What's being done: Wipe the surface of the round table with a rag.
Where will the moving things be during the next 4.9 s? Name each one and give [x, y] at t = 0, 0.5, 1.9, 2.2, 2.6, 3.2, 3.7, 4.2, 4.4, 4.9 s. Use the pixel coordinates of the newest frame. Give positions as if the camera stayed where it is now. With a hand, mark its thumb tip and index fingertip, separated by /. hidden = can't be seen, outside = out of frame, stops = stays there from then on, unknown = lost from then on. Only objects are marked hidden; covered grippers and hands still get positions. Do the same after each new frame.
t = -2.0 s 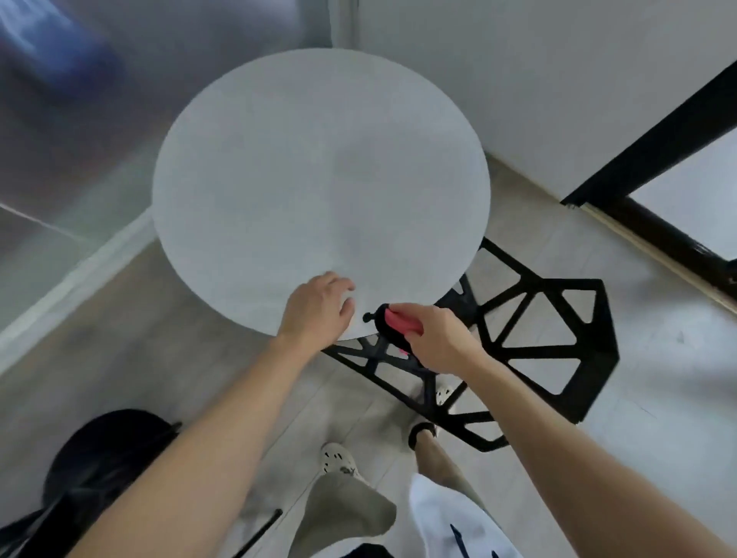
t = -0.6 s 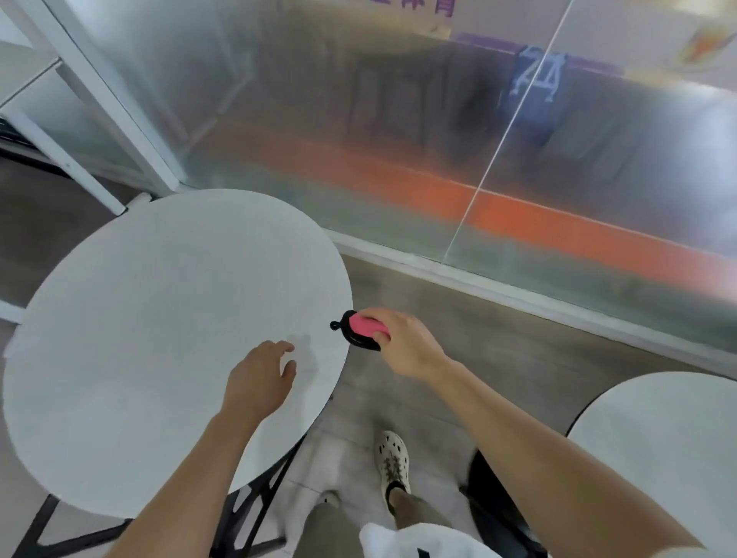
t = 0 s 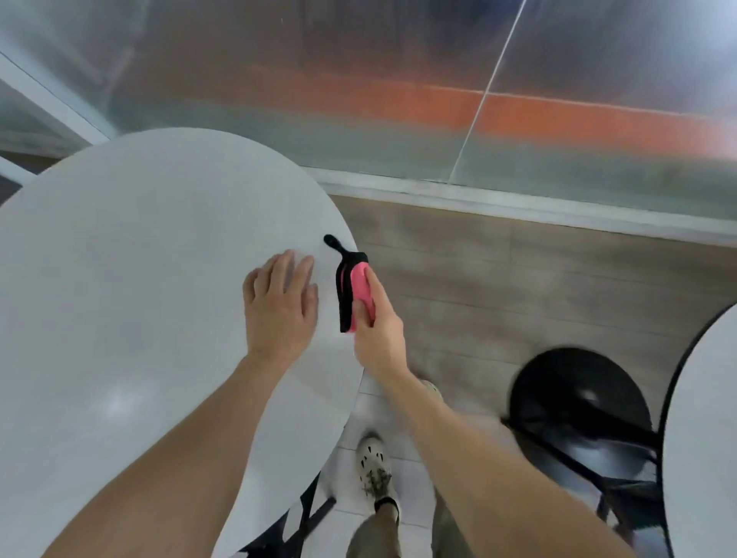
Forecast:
pink and black cleaning rag: [355, 289] [330, 226] [202, 149] [146, 153] [124, 164] [75, 183] [33, 218] [19, 218] outside outside
left hand: [306, 282]/[303, 260] [301, 289]/[301, 260] [210, 215]/[133, 199] [180, 216]/[87, 221] [178, 213]/[78, 220] [180, 220]/[75, 221] [41, 230]/[29, 257] outside outside [3, 310]/outside
right hand: [363, 303]/[366, 267] [338, 237]/[338, 209] [212, 150]/[189, 123] [163, 148]/[126, 138] [139, 161]/[106, 153] [90, 179]/[50, 177] [53, 208]/[8, 217] [41, 207]/outside [9, 234]/outside outside

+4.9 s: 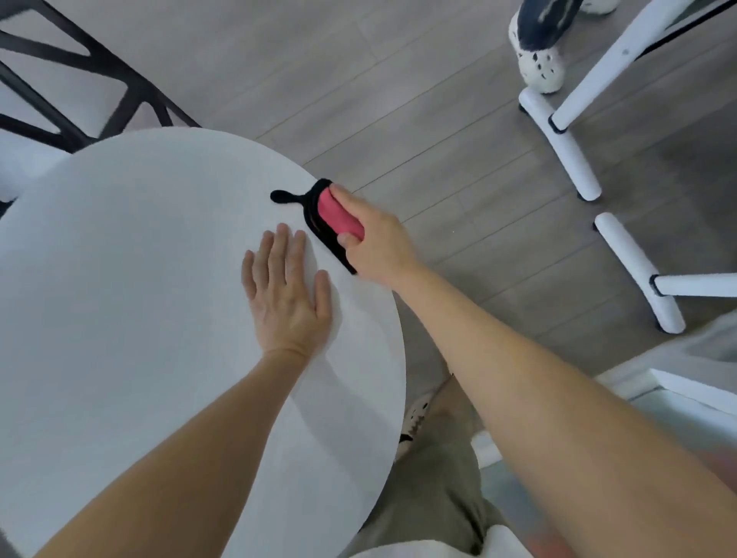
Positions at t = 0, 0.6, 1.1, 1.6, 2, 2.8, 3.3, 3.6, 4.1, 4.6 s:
pink and black cleaning rag: [332, 217] [277, 173] [231, 157] [222, 151] [124, 153] [62, 183] [42, 201] outside [16, 511] outside
left hand: [314, 269]/[289, 232] [313, 273]/[292, 234] [302, 268]/[290, 237] [138, 221]/[107, 219] [139, 221]/[107, 223] [145, 224]/[112, 225] [72, 281]/[56, 303] [68, 298]/[61, 403] [77, 293]/[38, 414] [74, 297]/[37, 416]
right hand: [348, 236]/[338, 182] [291, 185]/[269, 139] [248, 167]/[220, 126] [237, 163]/[196, 126] [146, 156]/[94, 136] [74, 179]/[31, 181] [56, 189]/[14, 207] [1, 289]/outside [12, 485]/[12, 525] outside

